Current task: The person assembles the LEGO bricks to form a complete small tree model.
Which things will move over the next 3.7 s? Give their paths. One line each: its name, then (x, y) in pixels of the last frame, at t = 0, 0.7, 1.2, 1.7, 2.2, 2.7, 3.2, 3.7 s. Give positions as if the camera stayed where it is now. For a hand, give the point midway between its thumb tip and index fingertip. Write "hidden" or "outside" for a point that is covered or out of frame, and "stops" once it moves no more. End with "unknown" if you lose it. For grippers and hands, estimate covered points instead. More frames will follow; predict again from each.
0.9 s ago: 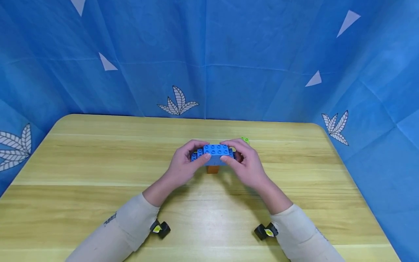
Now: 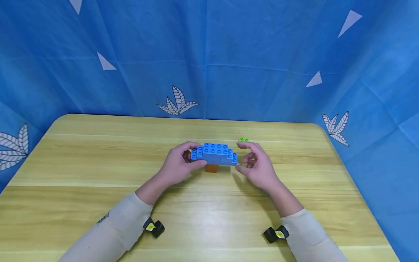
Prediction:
small lime green LEGO brick: (244, 140) (244, 142) (241, 141) (236, 137) (223, 140) (218, 144) stops
right hand: (238, 155) (244, 141) (241, 141) (237, 138) (225, 142) (217, 144) (217, 144) (233, 155)

